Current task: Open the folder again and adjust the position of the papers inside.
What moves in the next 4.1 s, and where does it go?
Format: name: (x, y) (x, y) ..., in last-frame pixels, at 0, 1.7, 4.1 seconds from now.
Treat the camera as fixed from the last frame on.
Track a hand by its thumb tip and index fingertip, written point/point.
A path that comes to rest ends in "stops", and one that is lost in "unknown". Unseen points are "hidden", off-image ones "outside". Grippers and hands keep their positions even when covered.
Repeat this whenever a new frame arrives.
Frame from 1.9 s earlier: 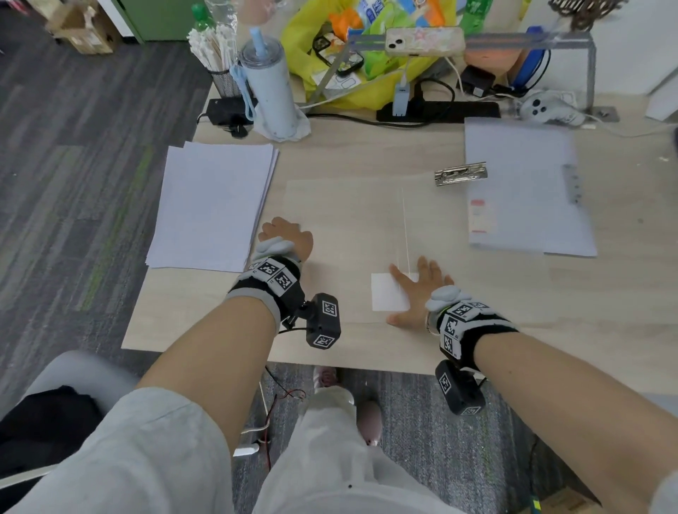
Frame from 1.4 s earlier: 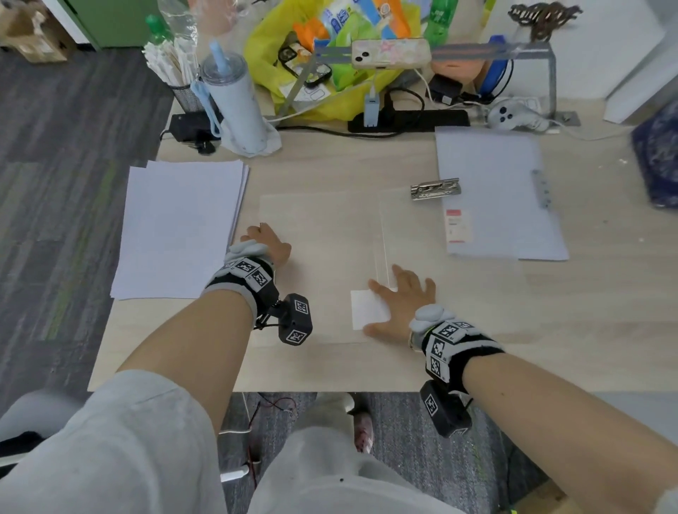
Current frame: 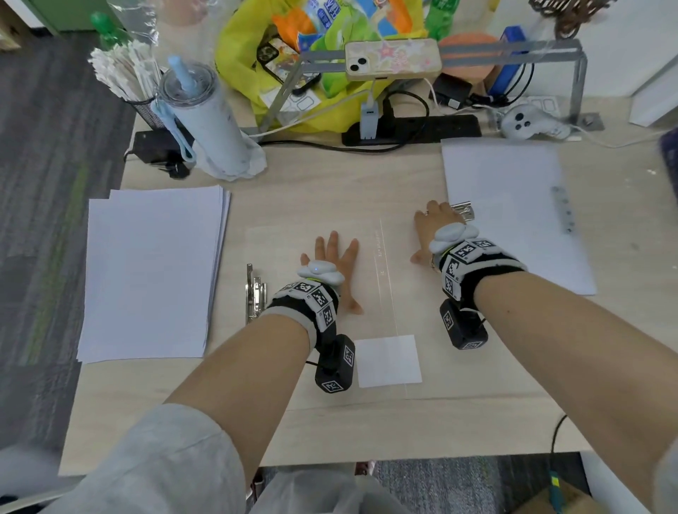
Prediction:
left hand: (361, 311)/(353, 241) (362, 313)/(354, 243) (289, 329)/(257, 295)
right hand: (415, 255)/(422, 224) (417, 248)/(420, 233) (363, 379)/(365, 329)

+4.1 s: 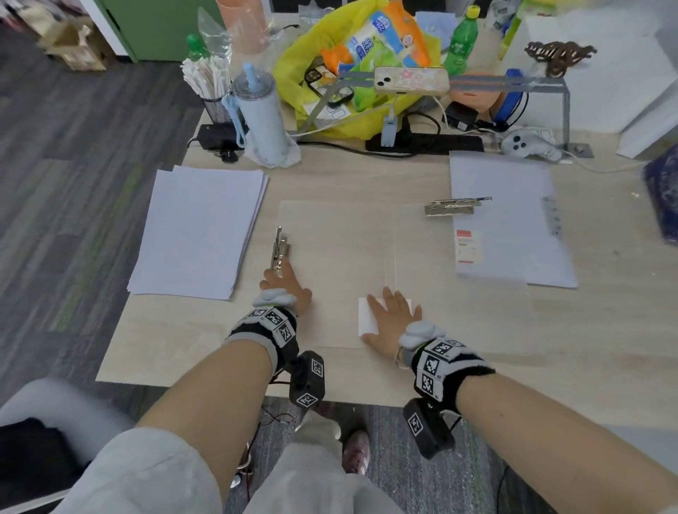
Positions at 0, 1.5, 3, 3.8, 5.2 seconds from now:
sheaf of white paper: (198, 232) (203, 231) (215, 239) (210, 239) (229, 233)
left hand: (304, 285)/(282, 253) (158, 257)/(147, 247) (173, 264)/(178, 257) (167, 264)/(164, 253) (187, 272)/(174, 251)
right hand: (363, 332)/(369, 293) (220, 273)/(243, 259) (240, 272)/(252, 255) (239, 263)/(251, 246) (265, 242)/(269, 233)

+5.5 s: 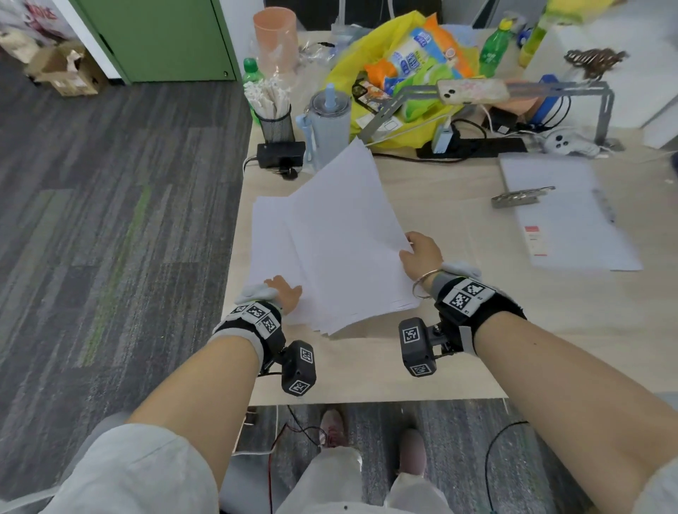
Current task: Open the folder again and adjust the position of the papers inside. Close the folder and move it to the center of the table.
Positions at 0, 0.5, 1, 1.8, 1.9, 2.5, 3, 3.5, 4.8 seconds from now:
sheaf of white paper: (350, 238) (436, 234) (518, 233) (517, 248) (522, 251) (521, 255) (541, 257) (523, 257) (464, 239)
left hand: (301, 283)/(278, 285) (380, 244)/(352, 249) (431, 242)/(422, 233) (445, 227)/(431, 216) (444, 226)/(435, 218) (442, 233)/(437, 227) (454, 169)/(449, 185) (449, 225)/(431, 221) (402, 229)/(389, 226)
right hand: (408, 251)/(399, 243) (497, 261)/(486, 240) (557, 262)/(546, 242) (537, 258)/(531, 245) (543, 254)/(537, 246) (539, 269)/(534, 264) (551, 253)/(550, 233) (541, 262)/(536, 256) (495, 252)/(490, 245)

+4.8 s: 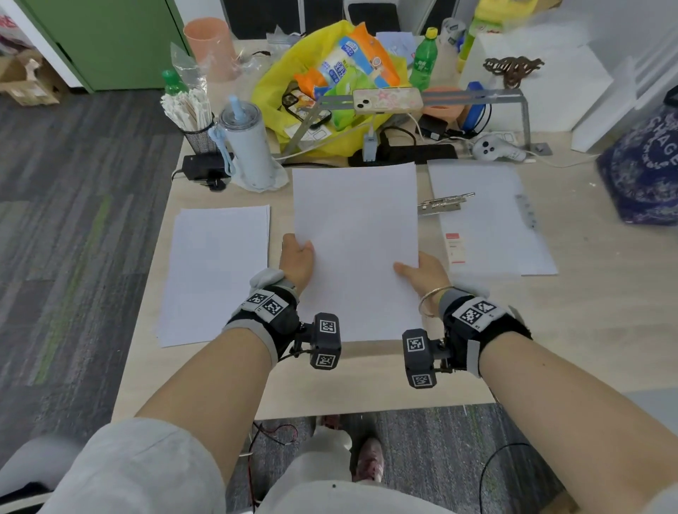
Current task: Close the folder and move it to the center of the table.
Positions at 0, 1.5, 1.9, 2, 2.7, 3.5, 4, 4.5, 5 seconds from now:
sheaf of white paper: (357, 252) (336, 271) (337, 272) stops
transparent folder with metal clips: (436, 246) (436, 246) (436, 246) (436, 246) (436, 246) (399, 265) (396, 270) (384, 271) (378, 266)
left hand: (305, 242)/(297, 239) (281, 247)/(282, 255) (284, 278)/(277, 275) (285, 284)/(275, 283) (293, 299)/(282, 301) (281, 281)/(270, 299) (210, 299)/(194, 294) (279, 299)/(276, 306) (289, 300)/(281, 303)
right hand: (395, 263)/(395, 256) (371, 270)/(374, 270) (372, 273)/(373, 275) (375, 274)/(373, 278) (363, 283)/(392, 253) (402, 285)/(406, 265) (391, 299)/(392, 286) (394, 303)/(399, 296) (384, 301)/(393, 300)

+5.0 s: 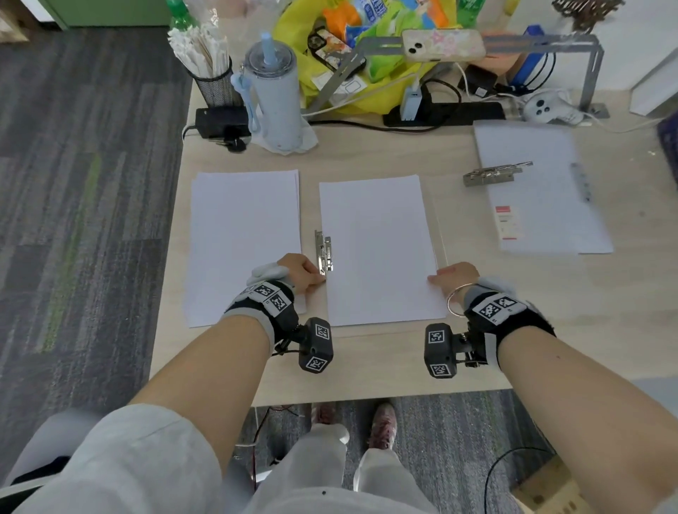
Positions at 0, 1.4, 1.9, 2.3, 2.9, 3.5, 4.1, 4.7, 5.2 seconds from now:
sheaf of white paper: (379, 250) (394, 245) (418, 229) (420, 206) (432, 220) (440, 213) (440, 218) (437, 210) (418, 228)
transparent folder with metal clips: (442, 246) (457, 228) stops
left hand: (327, 278)/(320, 282) (329, 259)/(323, 254) (340, 234)/(316, 245) (364, 212)/(355, 203) (371, 218)/(363, 205) (377, 203)/(371, 196) (384, 223)/(374, 216) (377, 225)/(368, 218) (365, 231)/(360, 222)
right hand: (429, 280)/(435, 278) (440, 266)/(445, 258) (469, 261)/(467, 251) (479, 258)/(474, 239) (486, 250)/(497, 228) (474, 244)/(480, 234) (466, 261)/(472, 247) (461, 260)/(465, 249) (474, 257)/(468, 239)

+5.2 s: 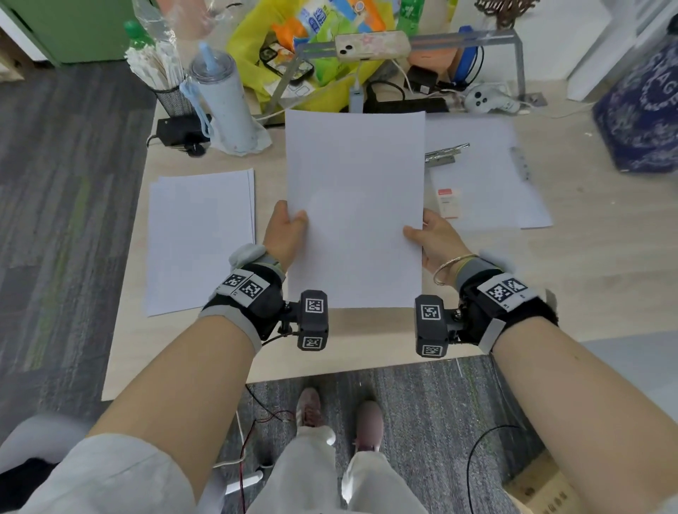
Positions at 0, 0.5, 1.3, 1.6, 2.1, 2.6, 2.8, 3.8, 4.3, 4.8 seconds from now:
sheaf of white paper: (355, 209) (356, 196) (362, 222) (342, 230) (344, 233) (341, 233) (340, 231) (333, 236) stops
left hand: (299, 211)/(298, 205) (302, 232)/(295, 221) (277, 227)/(274, 226) (269, 218)/(269, 232) (276, 220)/(267, 228) (271, 198)/(270, 212) (272, 193)/(271, 207) (274, 223)/(275, 227) (280, 248)/(272, 257) (284, 253)/(276, 260)
right hand: (402, 229)/(398, 214) (383, 234)/(387, 228) (401, 220)/(401, 216) (379, 226)/(379, 225) (378, 228)/(379, 229) (375, 227)/(376, 228) (374, 228)/(374, 229) (368, 229)/(369, 234) (366, 230)/(371, 230) (367, 243)/(379, 218)

